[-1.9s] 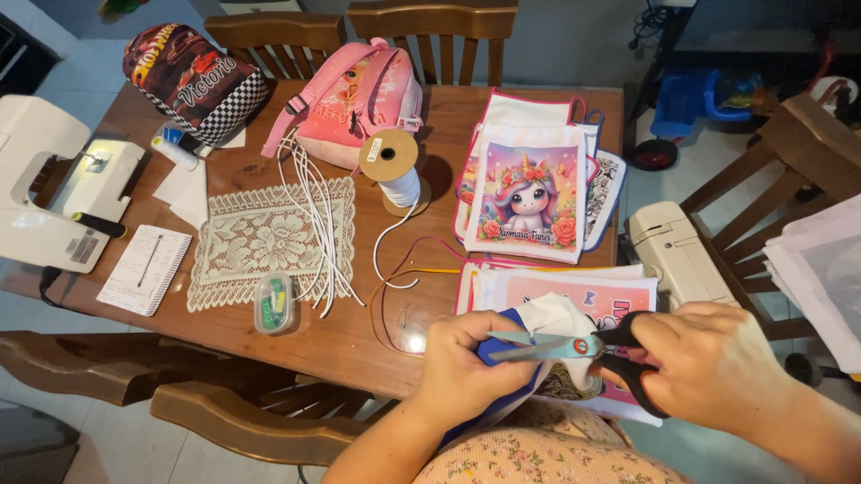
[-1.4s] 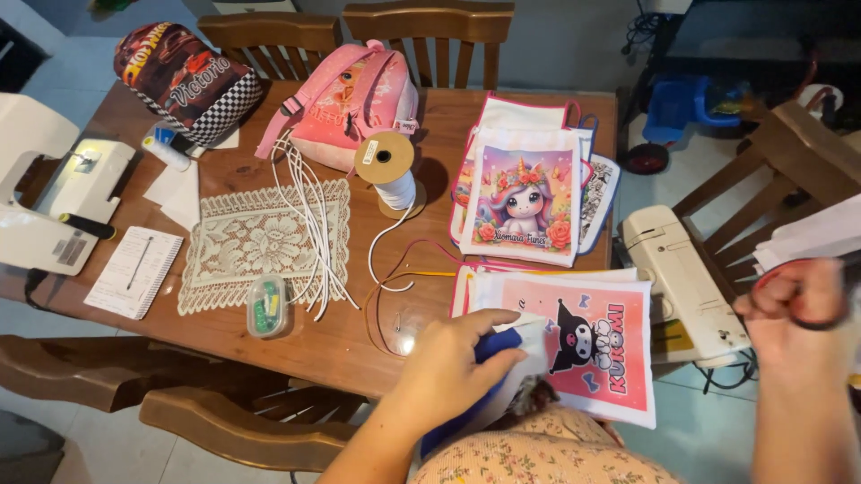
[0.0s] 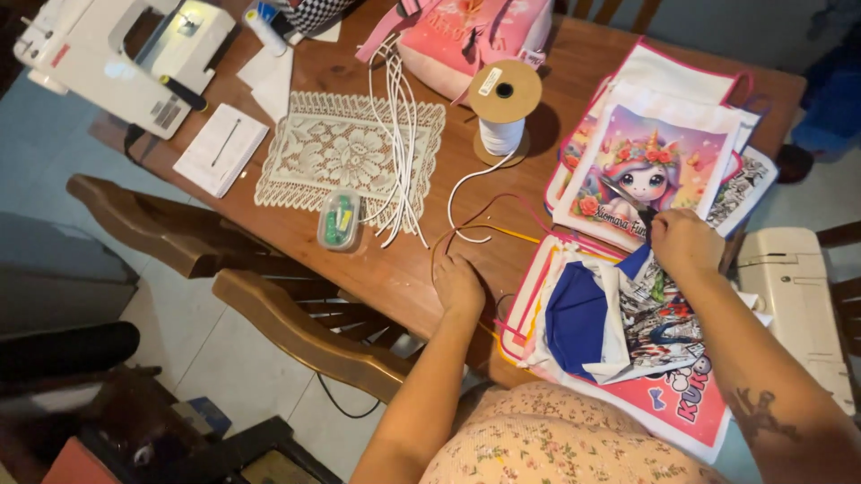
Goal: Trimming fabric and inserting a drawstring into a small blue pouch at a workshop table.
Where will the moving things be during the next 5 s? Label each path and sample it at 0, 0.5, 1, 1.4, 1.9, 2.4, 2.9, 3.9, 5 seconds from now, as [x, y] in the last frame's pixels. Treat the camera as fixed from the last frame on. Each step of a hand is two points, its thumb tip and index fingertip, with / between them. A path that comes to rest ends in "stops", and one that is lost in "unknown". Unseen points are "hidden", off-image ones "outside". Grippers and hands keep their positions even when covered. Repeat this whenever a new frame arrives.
white drawstring cord: hidden hidden hidden hidden [418, 187] [561, 259] [624, 274] [636, 280] [605, 277]
small metal safety pin: hidden hidden [545, 318] [578, 318] [596, 322] [622, 328] [661, 337] [674, 328] [723, 359]
left hand: [465, 273]/[459, 265] [500, 272]/[500, 272] [546, 327]/[540, 316] [425, 249]/[432, 236] [449, 218]/[452, 204] [636, 328]/[634, 318] [642, 333]/[647, 325] [649, 321]/[649, 317] [701, 365]/[705, 356]
right hand: [654, 223]/[656, 220] [578, 287]/[574, 280] [556, 323]/[551, 325] [581, 333]/[580, 332] [630, 349]/[623, 332] [655, 340]/[655, 330] [682, 349]/[680, 342] [700, 349]/[702, 350] [712, 383]/[717, 375]

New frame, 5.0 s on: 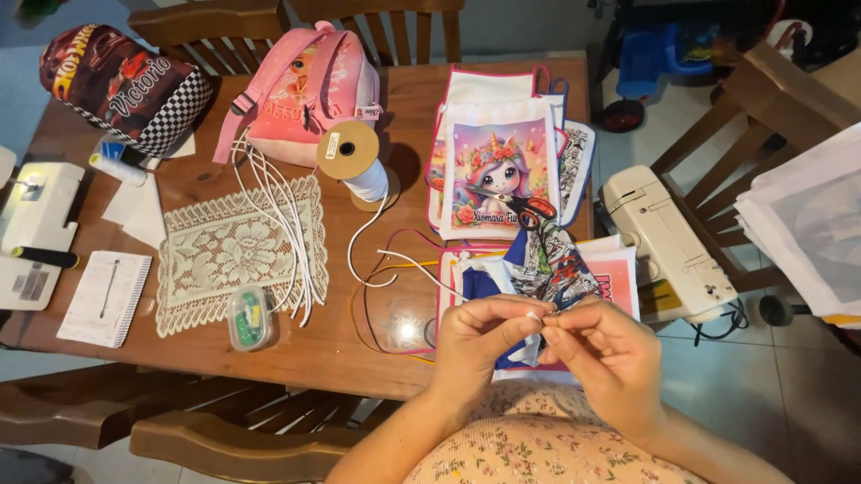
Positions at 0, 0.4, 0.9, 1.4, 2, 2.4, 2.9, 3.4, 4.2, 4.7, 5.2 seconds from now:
white drawstring cord: [441, 284] [441, 285] [438, 289] [438, 293] [438, 291] [441, 291] [442, 289] [443, 288] [451, 294] [572, 327] [614, 399]
small metal safety pin: [550, 313] [550, 316] [547, 327] [537, 335] [528, 345] [529, 341] [526, 340] [525, 335] hidden hidden hidden
left hand: [536, 325]/[536, 316] [536, 326]/[536, 322] [539, 348]/[550, 327] [536, 350]/[542, 343] [533, 365]/[532, 351] [529, 357]/[530, 346] [528, 355]/[529, 346] [528, 348]/[536, 341] [542, 321]/[535, 319] [523, 335]/[532, 322] [486, 357]/[488, 352]
right hand: [551, 336]/[554, 327] [551, 338]/[555, 331] [553, 353]/[582, 329] [542, 362]/[578, 335] [537, 370]/[560, 337] [536, 365]/[564, 337] [535, 366]/[566, 337] [536, 361]/[561, 336] [566, 310]/[560, 308] [647, 332]/[645, 314] outside

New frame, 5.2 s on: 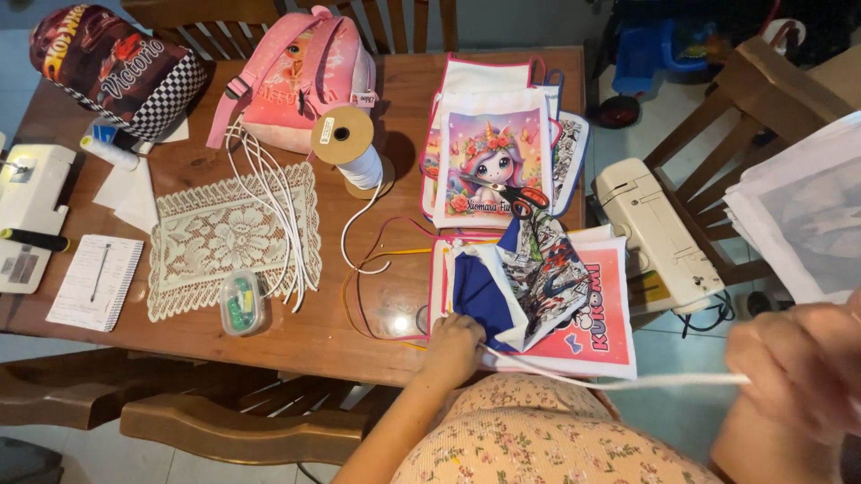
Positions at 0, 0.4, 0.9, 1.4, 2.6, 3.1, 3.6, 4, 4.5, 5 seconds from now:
blue and white comic-print pouch: [522, 285] [501, 287] [510, 307] [511, 315] [514, 294] [516, 301] [516, 307] [511, 311] [512, 314] [512, 352]
white drawstring cord: [605, 386] [524, 336] [624, 341] [762, 293] hidden hidden hidden hidden hidden [537, 361]
left hand: [481, 348]/[482, 343] [513, 334]/[517, 329] [480, 309]/[484, 298] [489, 294]/[484, 289] [521, 307]/[518, 304] [522, 310]/[518, 303] [517, 318]/[514, 315] [518, 319]/[517, 316] [514, 320]/[507, 316] [532, 383]/[505, 353]
right hand: outside [538, 348]/[548, 345] [732, 309]/[721, 312] [762, 307]/[726, 299] [560, 301]/[542, 286] [538, 305]/[533, 295] [531, 312]/[543, 307] [533, 311]/[531, 307] [532, 309]/[527, 310] [537, 381]/[530, 355]

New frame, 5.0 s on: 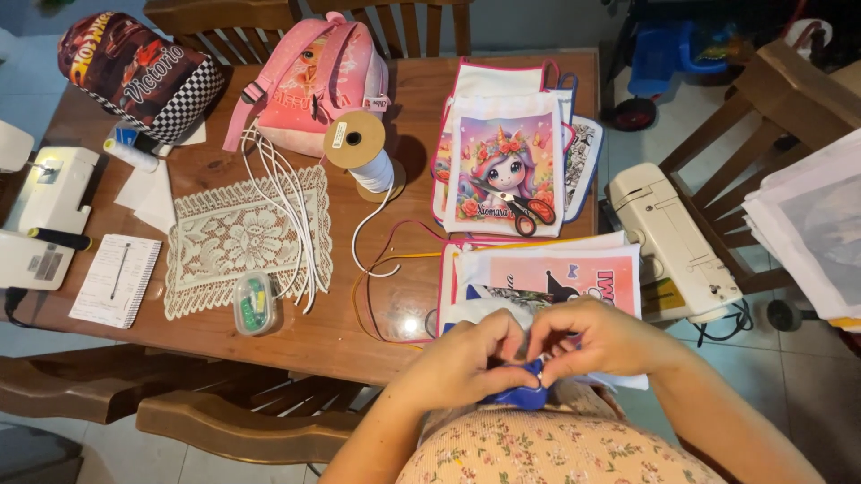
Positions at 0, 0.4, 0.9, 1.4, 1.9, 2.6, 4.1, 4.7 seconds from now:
white drawstring cord: [541, 366] hidden hidden hidden hidden [557, 374] hidden hidden
left hand: [534, 387]/[508, 357] [524, 377]/[516, 359] [524, 374]/[514, 341] [530, 374]/[517, 329] [525, 364]/[520, 337] [521, 352]/[501, 357] [529, 379]/[500, 344] [524, 369]/[517, 333]
right hand: [540, 385]/[534, 359] [533, 376]/[536, 359] [530, 377]/[514, 360] [537, 368]/[513, 354] [548, 359]/[527, 345] [549, 360]/[561, 355] [534, 375]/[515, 361] [535, 364]/[522, 356]

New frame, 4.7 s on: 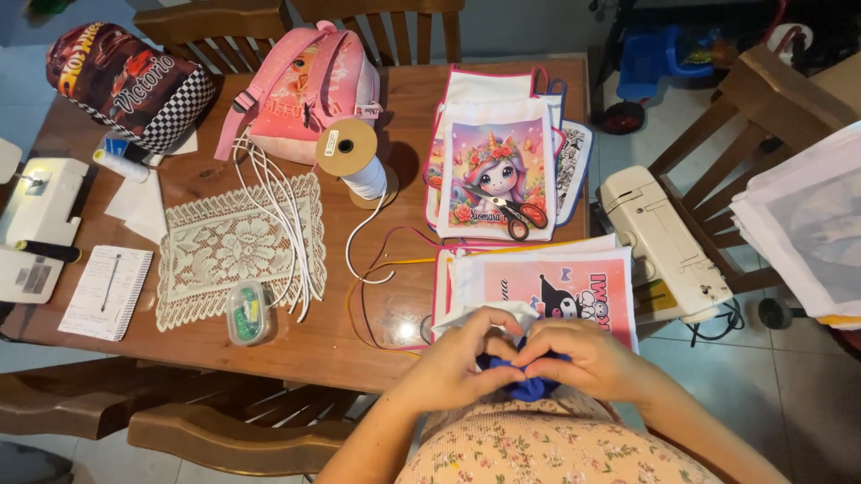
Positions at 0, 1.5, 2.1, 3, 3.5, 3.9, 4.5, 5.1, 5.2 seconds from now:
blue and white comic-print pouch: [514, 355] [537, 347] [533, 345] [526, 350] [528, 350] [537, 343] [527, 324] stops
left hand: [518, 375]/[510, 339] [517, 375]/[513, 369] [506, 356]/[498, 356] [505, 351]/[496, 353] [506, 363]/[497, 357] [479, 352]/[459, 359] [521, 382]/[512, 362] [521, 373]/[499, 349] [520, 383]/[500, 353]
right hand: [528, 370]/[515, 362] [535, 380]/[523, 366] [533, 349]/[532, 348] [536, 345]/[526, 337] [537, 354]/[519, 350] [594, 345]/[583, 336] [532, 387]/[516, 363] [526, 375]/[515, 353] [529, 383]/[513, 366]

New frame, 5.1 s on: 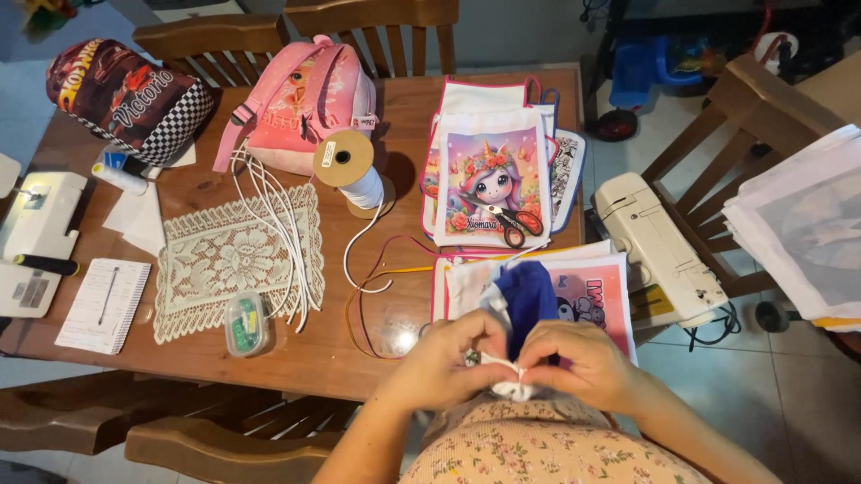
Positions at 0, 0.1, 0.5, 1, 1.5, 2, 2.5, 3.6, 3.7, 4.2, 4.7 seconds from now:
blue and white comic-print pouch: [517, 328] [522, 328] [519, 332] [519, 332] [529, 324] [499, 331] [502, 338] [511, 342] stops
left hand: [515, 377]/[493, 354] [514, 387]/[494, 358] [516, 377]/[497, 353] [506, 352]/[491, 358] [521, 365]/[515, 365] [526, 405]/[510, 353] [519, 393]/[507, 353] [519, 360]/[519, 345] [520, 359]/[516, 356] [521, 363]/[517, 354] [513, 351]/[521, 354]
right hand: [519, 379]/[509, 357] [523, 387]/[507, 371] [522, 375]/[504, 353] [534, 357]/[526, 347] [562, 356]/[546, 338] [524, 394]/[511, 380] [524, 402]/[516, 380] [548, 359]/[538, 352] stops

